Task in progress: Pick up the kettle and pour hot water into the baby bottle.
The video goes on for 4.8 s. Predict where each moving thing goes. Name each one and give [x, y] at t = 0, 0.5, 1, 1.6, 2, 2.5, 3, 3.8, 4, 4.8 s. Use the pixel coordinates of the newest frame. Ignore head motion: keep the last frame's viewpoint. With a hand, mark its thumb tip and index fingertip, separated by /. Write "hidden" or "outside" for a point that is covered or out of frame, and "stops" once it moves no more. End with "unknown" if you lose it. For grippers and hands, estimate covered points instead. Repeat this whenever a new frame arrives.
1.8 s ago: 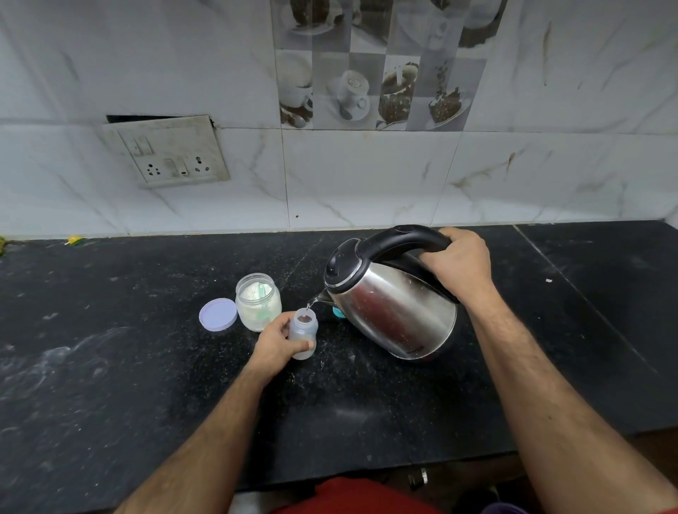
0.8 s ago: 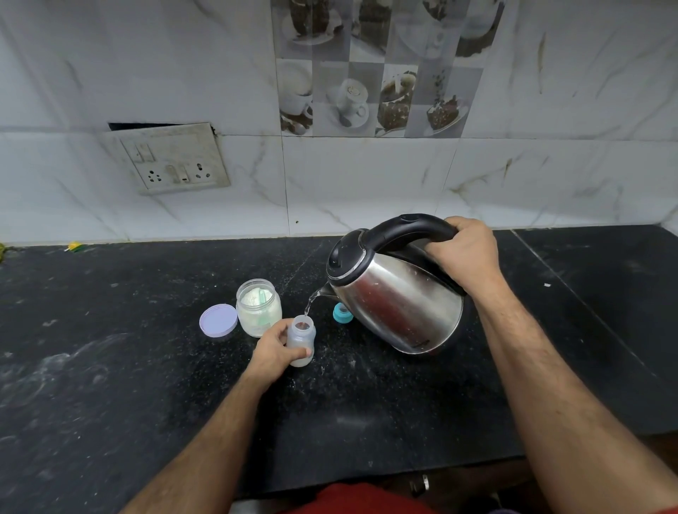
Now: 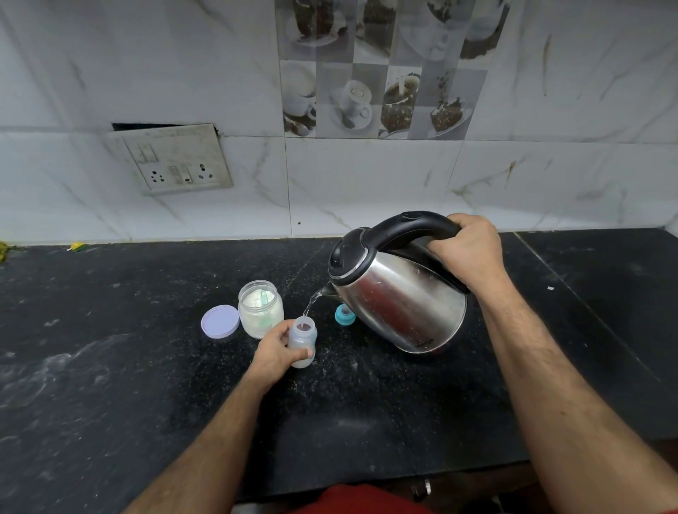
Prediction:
steel electric kettle with black handle: [404, 293] [402, 292] [402, 291] [402, 291] [398, 294] [378, 306] [384, 284] [356, 226] [346, 228] [338, 239]
translucent baby bottle: [302, 344] [302, 344] [302, 342] [301, 342] [306, 338] [311, 328] [315, 330] [321, 319] [320, 314] [317, 309]
left hand: [311, 359]/[305, 328] [310, 358]/[304, 328] [310, 357]/[303, 327] [309, 356]/[302, 326] [314, 351]/[307, 322] [321, 339]/[314, 312] [323, 340]/[314, 314] [330, 328]/[321, 304] [329, 324]/[320, 300] [327, 319]/[316, 296]
right hand: [436, 244]/[441, 246] [435, 243]/[441, 245] [432, 244]/[436, 244] [432, 244]/[437, 246] [430, 249]/[435, 251] [420, 270]/[417, 263] [438, 261]/[449, 258] [398, 226]/[405, 215] [383, 227]/[389, 217] [373, 240]/[376, 232]

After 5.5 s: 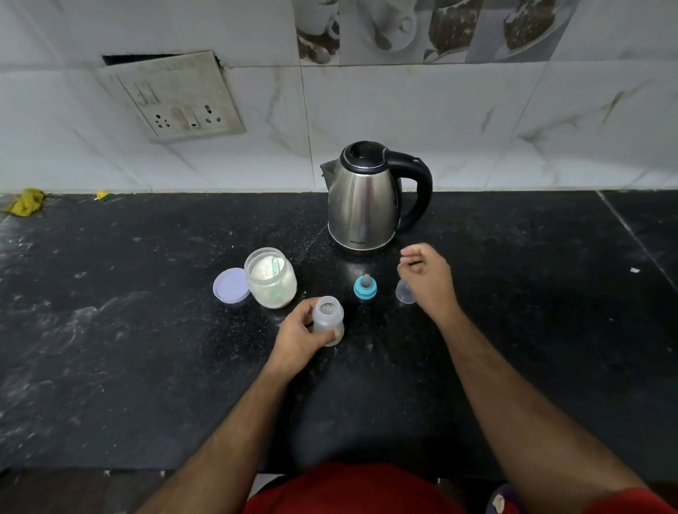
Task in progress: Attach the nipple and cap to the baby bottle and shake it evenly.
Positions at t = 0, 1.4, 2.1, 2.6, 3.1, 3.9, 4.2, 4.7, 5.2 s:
translucent baby bottle: [328, 322] [329, 365] [327, 370] stops
bottle nipple with turquoise ring: [366, 286] [362, 312] [331, 348] stops
left hand: [337, 336]/[330, 304] [336, 386]/[332, 347] stops
right hand: [402, 270]/[401, 257] [353, 326]/[363, 304] [323, 366]/[327, 336] [312, 374]/[333, 324] [306, 365]/[341, 341] [318, 371]/[328, 347] [316, 378]/[324, 327] [315, 380]/[319, 329] [321, 382]/[319, 329]

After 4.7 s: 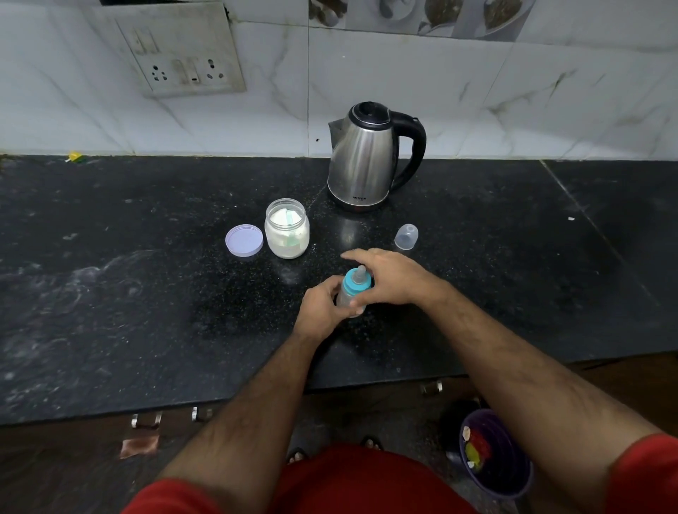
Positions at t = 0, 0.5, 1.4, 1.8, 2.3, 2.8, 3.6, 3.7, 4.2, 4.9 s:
translucent baby bottle: [351, 301] [350, 301] [352, 303] [344, 303] [351, 302] [344, 303] [357, 297] [358, 293] stops
clear dome bottle cap: [407, 236] [407, 236] [407, 236] [407, 236] [407, 236] [407, 236] [406, 238] [406, 237] [400, 238] [365, 244]
left hand: [363, 313]/[353, 286] [363, 312]/[352, 285] [362, 312]/[352, 286] [356, 305]/[353, 284] [361, 312]/[355, 287] [357, 306]/[353, 284] [365, 308]/[354, 278] [365, 303]/[355, 277] [367, 303]/[354, 271] [367, 301]/[356, 271]
right hand: [351, 302]/[346, 263] [356, 304]/[346, 263] [351, 299]/[345, 280] [344, 291]/[353, 274] [348, 297]/[350, 279] [344, 287]/[356, 274] [406, 257]/[416, 247] [409, 253]/[421, 238] [410, 241]/[415, 223] [376, 254]/[381, 226]

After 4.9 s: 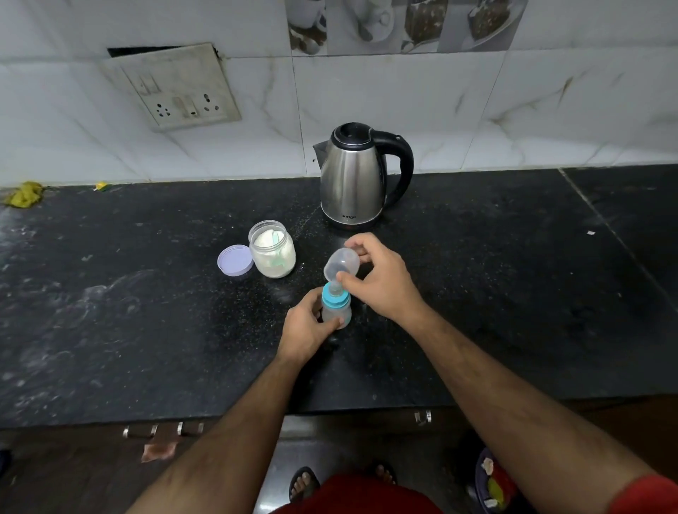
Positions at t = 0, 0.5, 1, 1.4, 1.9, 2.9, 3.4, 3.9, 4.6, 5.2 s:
translucent baby bottle: [337, 314] [334, 315] [333, 315] [331, 316] [331, 314] [377, 325] [392, 338] [383, 361] [380, 354] [372, 348]
bottle nipple with turquoise ring: [336, 295] [335, 296] [336, 297] [333, 298] [336, 296] [392, 290] [417, 301] [404, 317] [404, 311] [405, 307]
clear dome bottle cap: [342, 265] [332, 289] [330, 288] [332, 290] [334, 288] [397, 280] [424, 294] [411, 309] [411, 304] [414, 301]
left hand: [343, 323]/[333, 292] [334, 323]/[330, 291] [332, 322]/[329, 293] [330, 324]/[329, 292] [306, 344]/[302, 317] [325, 360]/[305, 321] [324, 357]/[304, 321] stops
right hand: [339, 277]/[345, 249] [333, 301]/[332, 274] [334, 302]/[333, 274] [333, 303]/[332, 271] [326, 326]/[343, 281] [377, 312]/[420, 257] [404, 316]/[437, 274] [391, 333]/[417, 287] [392, 327]/[415, 283] [390, 323]/[420, 282]

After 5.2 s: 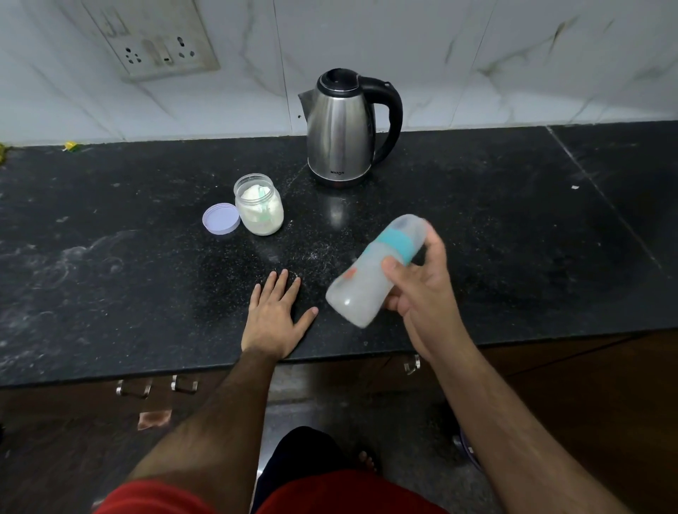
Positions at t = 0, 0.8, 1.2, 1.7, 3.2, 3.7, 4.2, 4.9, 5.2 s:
translucent baby bottle: [364, 284] [365, 270] [375, 256] [356, 291] [381, 253] [364, 284] [370, 265] [375, 259] [368, 269]
bottle nipple with turquoise ring: [396, 243] [399, 233] [413, 227] [377, 245] [420, 224] [390, 241] [402, 226] [410, 225] [400, 231]
clear dome bottle cap: [406, 231] [410, 222] [426, 219] [383, 230] [432, 218] [398, 230] [411, 217] [422, 216] [410, 220]
right hand: [382, 256]/[411, 220] [383, 249]/[416, 214] [393, 239]/[425, 212] [367, 261]/[389, 217] [403, 231]/[425, 210] [380, 249]/[399, 219] [390, 236]/[407, 209] [395, 236]/[417, 207] [385, 245]/[410, 209]

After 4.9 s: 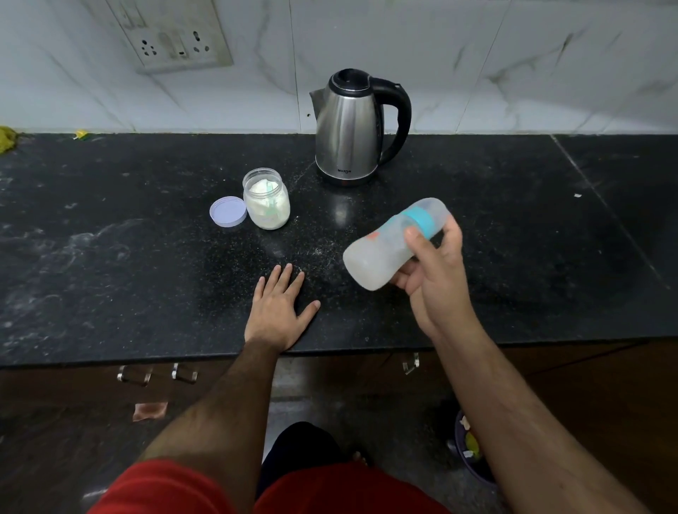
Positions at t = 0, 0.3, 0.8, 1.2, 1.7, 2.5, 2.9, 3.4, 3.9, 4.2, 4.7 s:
translucent baby bottle: [381, 253] [374, 263] [365, 273] [365, 283] [381, 258] [380, 258] [375, 268] [373, 282] [391, 273] [395, 276] [388, 283]
bottle nipple with turquoise ring: [417, 221] [407, 227] [394, 232] [388, 239] [413, 220] [413, 222] [407, 229] [397, 242] [416, 233] [415, 239] [399, 252]
clear dome bottle cap: [429, 213] [417, 216] [403, 221] [395, 224] [424, 209] [424, 212] [417, 219] [407, 227] [426, 217] [427, 219] [406, 233]
left hand: [315, 298]/[299, 270] [316, 298]/[299, 270] [316, 299]/[299, 270] [316, 298]/[299, 270] [315, 299]/[299, 270] [316, 298]/[299, 269] [316, 298]/[299, 269] [315, 299]/[299, 270] [316, 302]/[299, 269] [314, 303]/[300, 269] [361, 265]/[366, 252]
right hand: [402, 231]/[424, 205] [393, 239]/[418, 206] [381, 246]/[407, 209] [380, 253]/[401, 210] [397, 231]/[423, 202] [396, 234]/[423, 204] [393, 243]/[418, 211] [386, 258]/[413, 215] [400, 256]/[434, 205] [399, 264]/[411, 228] [389, 278]/[395, 236]

